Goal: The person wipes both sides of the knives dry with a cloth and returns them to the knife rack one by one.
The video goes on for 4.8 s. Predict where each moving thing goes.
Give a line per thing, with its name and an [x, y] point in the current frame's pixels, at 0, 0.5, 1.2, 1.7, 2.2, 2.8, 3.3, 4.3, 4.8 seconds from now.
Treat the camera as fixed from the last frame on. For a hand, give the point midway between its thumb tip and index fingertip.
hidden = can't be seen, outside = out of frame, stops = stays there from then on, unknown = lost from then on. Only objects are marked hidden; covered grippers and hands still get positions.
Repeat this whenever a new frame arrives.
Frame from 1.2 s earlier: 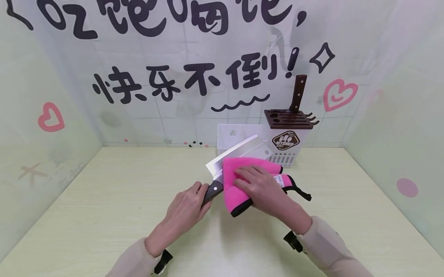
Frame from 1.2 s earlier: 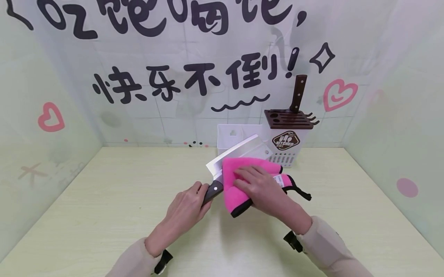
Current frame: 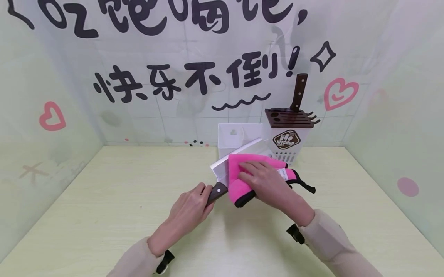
steel cleaver with dark wooden handle: [225, 172] [230, 172] [229, 172] [229, 172] [230, 173] [232, 173] [227, 175] [220, 176] [219, 197]
pink cloth with black trim: [255, 175] [266, 167] [276, 159] [277, 158] [276, 159] [265, 164] [256, 172] [246, 174] [245, 171]
right hand: [236, 180] [247, 171] [259, 162] [261, 162] [259, 162] [247, 169] [236, 176] [228, 179] [227, 175]

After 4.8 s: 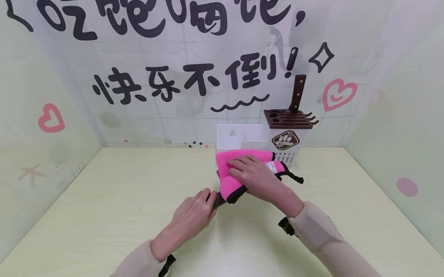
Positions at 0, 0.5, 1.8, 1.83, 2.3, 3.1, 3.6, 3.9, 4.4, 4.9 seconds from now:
steel cleaver with dark wooden handle: [219, 199] [226, 178] [230, 173] [230, 173] [227, 170] [228, 166] [241, 135] [239, 134] [236, 138] [229, 145]
pink cloth with black trim: [244, 172] [254, 168] [278, 155] [278, 155] [275, 158] [253, 156] [245, 162] [242, 166] [237, 177] [229, 189]
left hand: [208, 202] [208, 202] [203, 199] [203, 199] [203, 197] [217, 190] [218, 180] [218, 178] [215, 171] [208, 169]
right hand: [227, 176] [236, 173] [262, 158] [261, 158] [257, 162] [238, 160] [228, 167] [225, 172] [219, 180] [210, 193]

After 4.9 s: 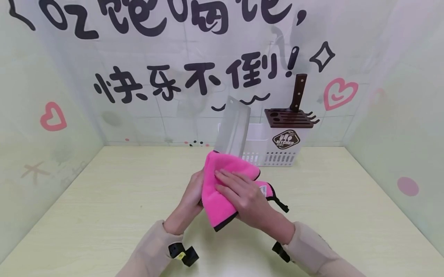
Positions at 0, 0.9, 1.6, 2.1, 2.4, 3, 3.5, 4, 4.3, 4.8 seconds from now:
pink cloth with black trim: [230, 188] [222, 208] [228, 195] [233, 183] [235, 177] [238, 171] [234, 185] [229, 198] [225, 207] [224, 209]
right hand: [210, 191] [206, 210] [214, 194] [216, 182] [218, 177] [221, 173] [216, 184] [210, 193] [205, 203] [206, 204]

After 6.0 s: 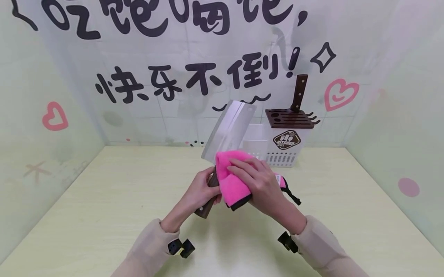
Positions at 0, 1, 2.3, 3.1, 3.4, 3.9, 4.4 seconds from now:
pink cloth with black trim: [241, 178] [240, 182] [233, 211] [234, 208] [236, 197] [241, 181] [242, 181]
left hand: [220, 182] [212, 167] [210, 164] [207, 160] [210, 162] [211, 163] [212, 168]
right hand: [224, 177] [220, 187] [214, 212] [216, 210] [218, 197] [222, 185] [223, 187]

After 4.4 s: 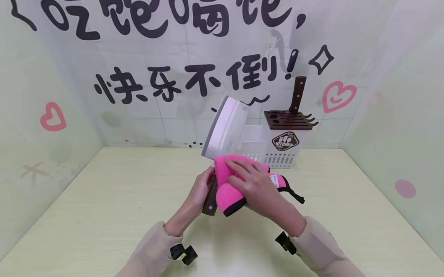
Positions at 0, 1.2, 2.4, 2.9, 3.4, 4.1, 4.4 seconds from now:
steel cleaver with dark wooden handle: [221, 146] [218, 145] [222, 150] [225, 153] [227, 155] [227, 162] [227, 164]
pink cloth with black trim: [241, 182] [235, 218] [250, 205] [251, 188] [250, 180] [263, 168] [270, 162]
left hand: [211, 169] [215, 165] [216, 172] [220, 180] [223, 186] [219, 194] [217, 198]
right hand: [222, 187] [216, 223] [233, 208] [234, 187] [233, 180] [244, 169] [251, 165]

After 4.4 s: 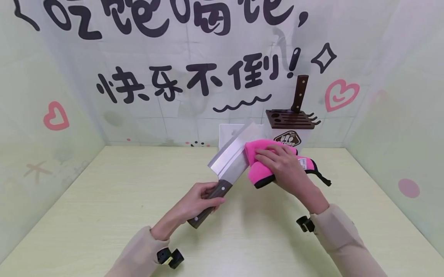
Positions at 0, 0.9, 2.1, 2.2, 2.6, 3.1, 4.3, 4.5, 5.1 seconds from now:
steel cleaver with dark wooden handle: [228, 164] [230, 166] [222, 169] [224, 170] [231, 172] [233, 174] [226, 172] [221, 170] [219, 166]
pink cloth with black trim: [272, 162] [266, 163] [250, 171] [253, 169] [265, 158] [278, 151] [292, 159] [288, 169] [281, 195]
left hand: [219, 198] [219, 199] [222, 202] [221, 203] [220, 206] [219, 209] [211, 209] [210, 207] [210, 201]
right hand: [253, 164] [246, 167] [230, 174] [233, 171] [245, 163] [260, 154] [284, 158] [280, 169] [264, 196]

